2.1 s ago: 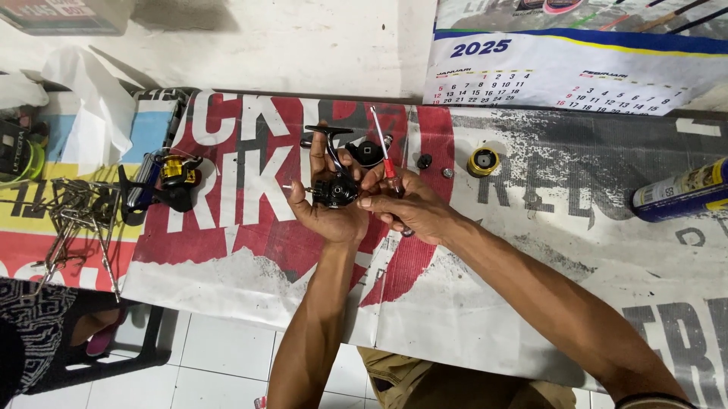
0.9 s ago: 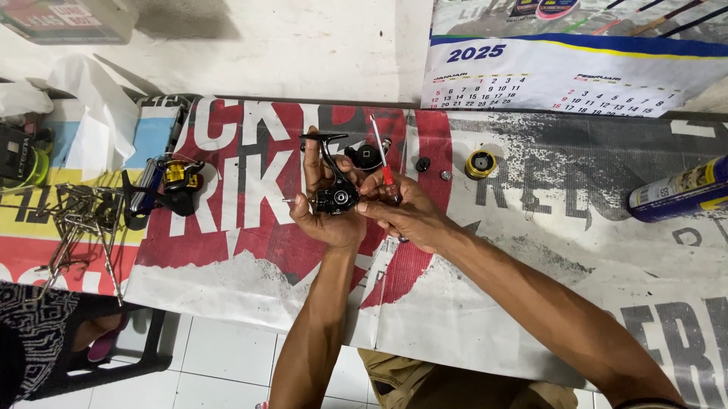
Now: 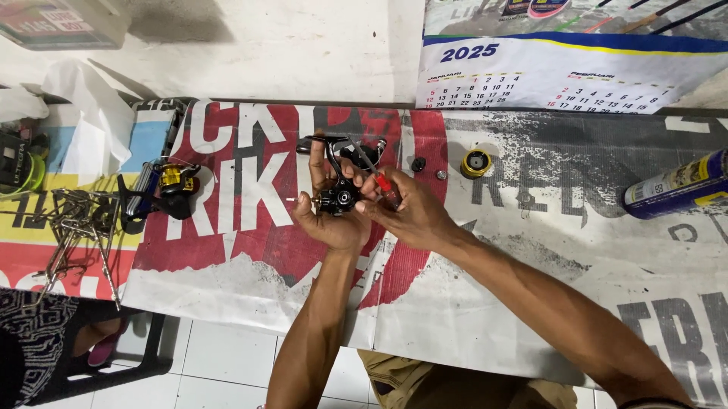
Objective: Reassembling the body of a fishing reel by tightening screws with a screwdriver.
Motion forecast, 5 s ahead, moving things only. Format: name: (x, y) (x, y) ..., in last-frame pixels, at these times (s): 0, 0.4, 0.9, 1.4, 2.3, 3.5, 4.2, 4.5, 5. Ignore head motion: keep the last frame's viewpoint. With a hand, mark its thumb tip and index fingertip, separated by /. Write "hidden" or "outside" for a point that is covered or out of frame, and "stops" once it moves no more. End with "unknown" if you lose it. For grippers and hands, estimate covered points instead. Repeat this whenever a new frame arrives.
red-collared screwdriver: (382, 182) (380, 183) (411, 206) (412, 210) (410, 210) (419, 213) stops
left hand: (298, 197)/(313, 137) (299, 190)/(322, 139) (299, 193)/(316, 136) (312, 197)/(324, 139) (314, 198)/(327, 140) (331, 206)/(325, 143) (333, 207)/(327, 142) (333, 206)/(326, 143) (330, 207)/(321, 140)
right hand: (358, 205)/(361, 188) (363, 207)/(367, 183) (439, 221)/(436, 210) (438, 227)/(431, 216) (436, 219)/(431, 217) (436, 223)/(436, 204) (436, 229)/(435, 202) (432, 222)/(442, 207) (429, 234)/(432, 209)

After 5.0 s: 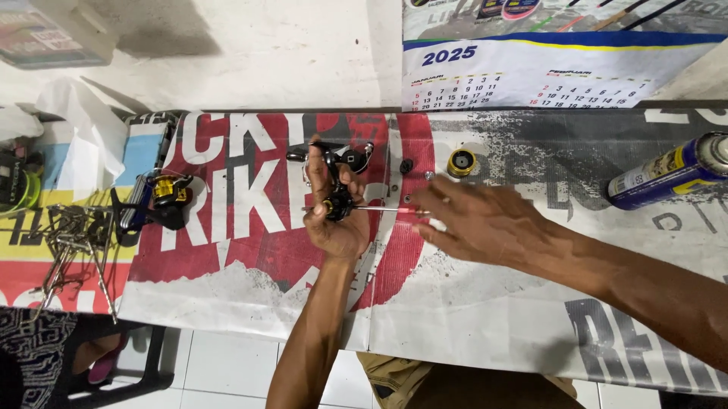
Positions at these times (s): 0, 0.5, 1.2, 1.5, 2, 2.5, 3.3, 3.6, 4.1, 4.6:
red-collared screwdriver: (405, 210) (409, 216) (390, 207) (388, 209) (395, 211) (395, 212) (391, 208) (397, 215) (387, 213) (401, 218)
left hand: (318, 208)/(308, 144) (335, 211)/(325, 146) (329, 202)/(328, 192) (329, 200)/(326, 195) (332, 201)/(328, 196) (335, 201)/(331, 195) (338, 201)/(335, 197) (334, 200)/(331, 197) (341, 202)/(338, 197) (345, 204)/(343, 198)
right hand: (415, 230)/(417, 205) (419, 220)/(410, 213) (411, 210)/(407, 210) (421, 225)/(396, 216) (406, 214)/(394, 214) (406, 212)/(395, 213) (412, 221)/(406, 207) (409, 222)/(393, 215) (418, 228)/(394, 210) (405, 215)/(399, 227)

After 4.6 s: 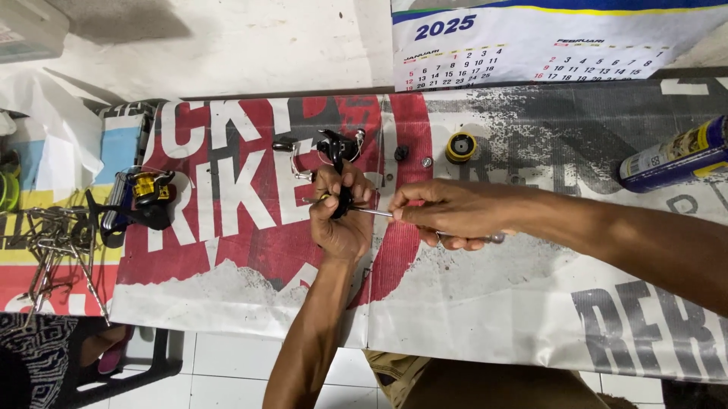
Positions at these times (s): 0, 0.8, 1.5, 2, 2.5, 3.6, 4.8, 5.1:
black fishing reel body: (342, 198) (329, 195) (330, 194) (330, 192) (334, 193) (328, 193) (329, 191) (333, 188)
red-collared screwdriver: (396, 215) (378, 202) (370, 205) (374, 202) (385, 206) (383, 194) (376, 199) (367, 167)
left hand: (334, 202)/(333, 194) (301, 186)/(319, 185) (304, 177)/(324, 179) (303, 174)/(324, 177) (311, 174)/(327, 177) (297, 175)/(321, 176) (291, 174)/(324, 175) (299, 170)/(330, 175)
right hand: (400, 212)/(395, 224) (412, 198)/(409, 201) (406, 211)/(408, 206) (415, 211)/(419, 205) (404, 221)/(401, 204) (408, 199)/(405, 180) (389, 202)/(392, 179) (362, 187)/(345, 150)

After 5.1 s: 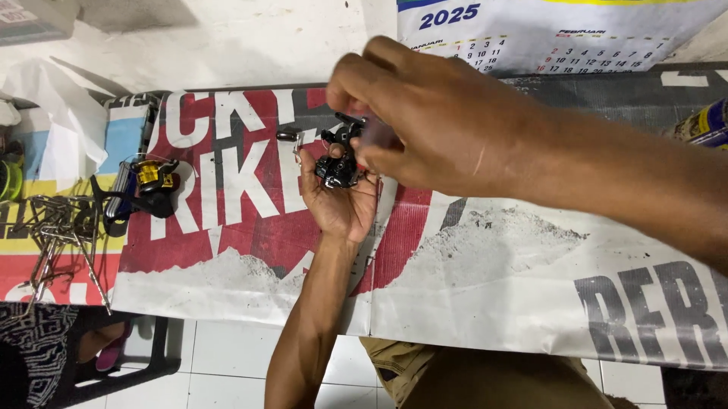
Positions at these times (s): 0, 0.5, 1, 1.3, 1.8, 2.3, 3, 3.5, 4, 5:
black fishing reel body: (337, 170) (342, 171) (346, 173) (342, 172) (334, 176) (333, 170) (339, 178) (331, 180) (327, 176) (323, 180)
red-collared screwdriver: (373, 136) (369, 129) (393, 123) (392, 129) (389, 140) (388, 162) (418, 188) (423, 194) (416, 193) (411, 198)
left hand: (303, 152)/(333, 157) (317, 148)/(341, 141) (318, 153)/(332, 147) (313, 151)/(333, 149) (302, 157)/(321, 156) (300, 157)/(326, 162) (297, 157)/(359, 149) (286, 157)/(350, 165) (281, 155)/(326, 171) (290, 153)/(317, 169)
right hand: (367, 157)/(352, 118) (353, 145)/(347, 81) (375, 143)/(382, 82) (386, 129)/(381, 85) (386, 136)/(382, 99) (400, 179)/(409, 138) (486, 196)/(451, 178) (479, 209)/(454, 185) (472, 206)/(451, 185) (457, 205)/(444, 189)

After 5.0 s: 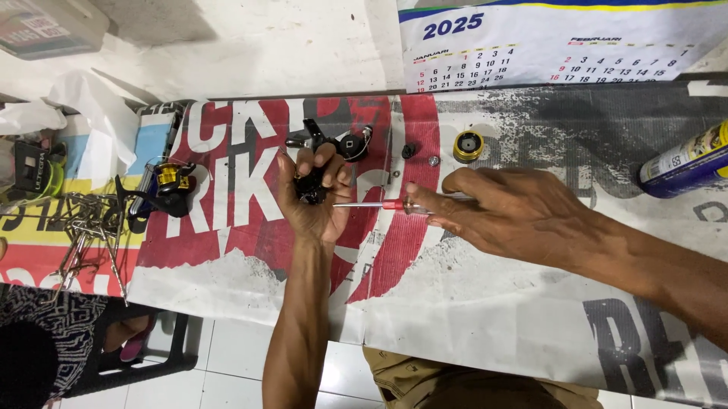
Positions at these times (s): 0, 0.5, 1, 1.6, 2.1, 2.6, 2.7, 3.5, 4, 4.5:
black fishing reel body: (312, 184) (310, 185) (320, 186) (329, 190) (330, 190) (331, 185) (332, 185) stops
red-collared screwdriver: (394, 204) (380, 198) (388, 200) (386, 211) (392, 207) (386, 200) (387, 202) (392, 198) (391, 205) (398, 205)
left hand: (281, 157)/(305, 173) (273, 157)/(296, 173) (291, 157)/(310, 172) (305, 165)/(323, 178) (304, 166)/(323, 179) (318, 162)/(327, 169) (320, 164)/(328, 170) (318, 161)/(329, 169) (327, 164)/(335, 173) (313, 168)/(333, 170)
right hand: (445, 214)/(421, 196) (454, 195)/(397, 192) (434, 208)/(404, 186) (432, 209)/(396, 210) (408, 213)/(392, 205) (424, 192)/(395, 190) (431, 195)/(394, 201) (420, 212)/(393, 192) (404, 215)/(391, 206) (419, 218)/(405, 203)

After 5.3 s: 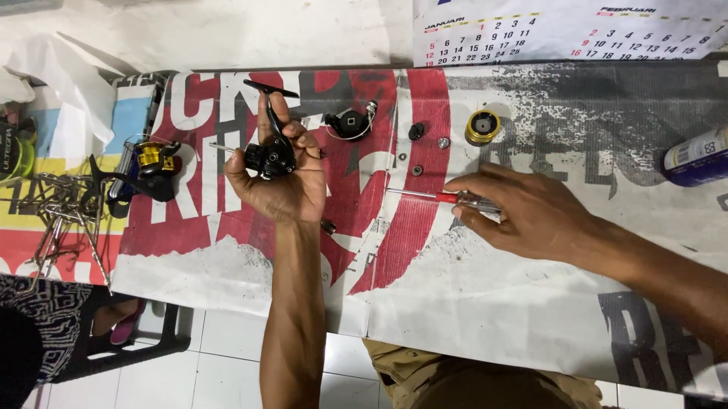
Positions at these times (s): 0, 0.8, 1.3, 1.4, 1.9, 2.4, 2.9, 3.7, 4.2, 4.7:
black fishing reel body: (271, 156) (303, 159) (313, 166) (313, 166) (316, 168) (311, 168) (328, 167) stops
red-collared screwdriver: (446, 198) (412, 196) (384, 189) (384, 189) (382, 189) (378, 188) (382, 191) (390, 185) (373, 185) (375, 186)
left hand: (237, 153)/(265, 99) (272, 156)/(305, 95) (287, 166)/(299, 159) (290, 166)/(300, 161) (295, 169)/(302, 162) (292, 168)/(300, 161) (319, 169)/(320, 163) (302, 165)/(308, 159) (306, 164)/(313, 155) (306, 161)/(314, 155)
right hand: (460, 212)/(446, 190) (432, 210)/(413, 188) (409, 209)/(400, 198) (410, 208)/(394, 194) (409, 205)/(389, 194) (407, 207)/(390, 194) (393, 203)/(408, 197) (418, 208)/(406, 176) (413, 190)/(405, 190) (385, 186)/(386, 162)

